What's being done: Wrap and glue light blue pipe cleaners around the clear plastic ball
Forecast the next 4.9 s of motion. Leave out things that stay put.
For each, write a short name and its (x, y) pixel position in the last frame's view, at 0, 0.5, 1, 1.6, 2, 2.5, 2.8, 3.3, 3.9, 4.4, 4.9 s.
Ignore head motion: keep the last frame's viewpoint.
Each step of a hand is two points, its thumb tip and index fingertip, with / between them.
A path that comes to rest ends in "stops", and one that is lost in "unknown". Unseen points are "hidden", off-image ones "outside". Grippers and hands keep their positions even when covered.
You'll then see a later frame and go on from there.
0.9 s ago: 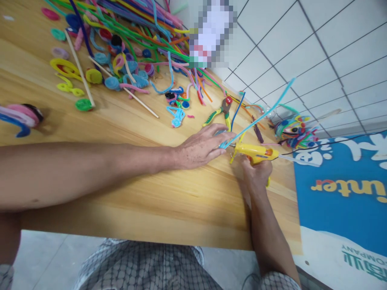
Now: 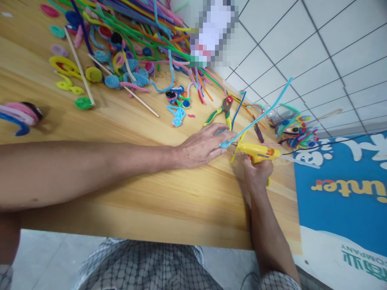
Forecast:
yellow hot glue gun: (259, 151) (265, 150) (294, 159) (291, 164) stops
light blue pipe cleaner: (259, 118) (259, 119) (248, 119) (248, 116) (248, 120) (239, 128) (236, 128) (233, 128) (231, 133) (227, 136) (224, 140)
left hand: (221, 149)/(237, 138) (222, 150)/(236, 137) (222, 150)/(232, 135) (222, 150)/(233, 135) (224, 150)/(234, 137) (224, 150)/(234, 135) (223, 150)/(236, 131) (221, 150)/(234, 138) (223, 150)/(230, 143) stops
right hand: (244, 155)/(243, 155) (249, 151)/(251, 155) (283, 157)/(283, 159) (264, 163)/(265, 158) (233, 129)/(234, 125) (233, 130)/(232, 129) (230, 129)/(230, 131) (228, 128)/(228, 130) (236, 125)/(237, 128) (217, 155)/(229, 138) (216, 154)/(227, 138)

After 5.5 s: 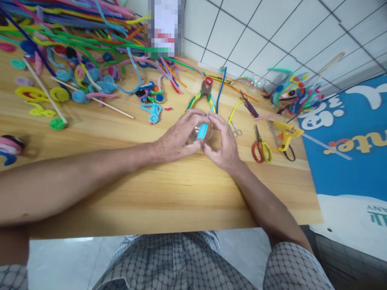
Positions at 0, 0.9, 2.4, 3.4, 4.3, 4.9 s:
left hand: (202, 142)/(212, 125) (204, 139)/(211, 128) (201, 135)/(204, 122) (201, 133)/(204, 121) (203, 139)/(207, 121) (202, 137)/(203, 123)
right hand: (201, 141)/(208, 117) (201, 143)/(206, 118) (199, 146)/(206, 123) (199, 144)/(207, 122) (197, 146)/(207, 120) (197, 147)/(203, 124)

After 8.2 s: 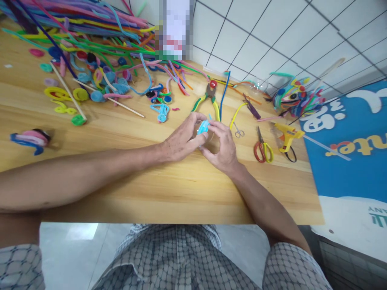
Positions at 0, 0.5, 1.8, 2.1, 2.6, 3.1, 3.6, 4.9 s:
right hand: (201, 145)/(207, 126) (203, 143)/(206, 126) (202, 143)/(204, 126) (202, 145)/(205, 126) (201, 144)/(205, 126) (201, 145)/(204, 128) (201, 148)/(210, 127) (280, 126)/(281, 131)

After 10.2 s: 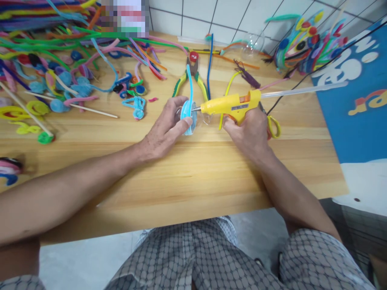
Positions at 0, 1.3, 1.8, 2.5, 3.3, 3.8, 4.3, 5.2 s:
yellow hot glue gun: (233, 104) (238, 100) (324, 78) (286, 107) stops
light blue pipe cleaner: (187, 106) (187, 106) (191, 110) (195, 109) (195, 114) stops
left hand: (191, 122)/(192, 103) (192, 121)/(192, 103) (193, 124)/(193, 105) (195, 126)/(196, 108) (194, 126)/(199, 111) (196, 126)/(198, 111) (194, 127)/(198, 109) (195, 130)/(199, 115)
right hand: (224, 117)/(226, 113) (225, 113)/(228, 112) (296, 87)/(298, 96) (271, 119)/(271, 115) (199, 107)/(198, 107) (195, 107)/(202, 112) (193, 108)/(202, 112) (193, 117)/(200, 115)

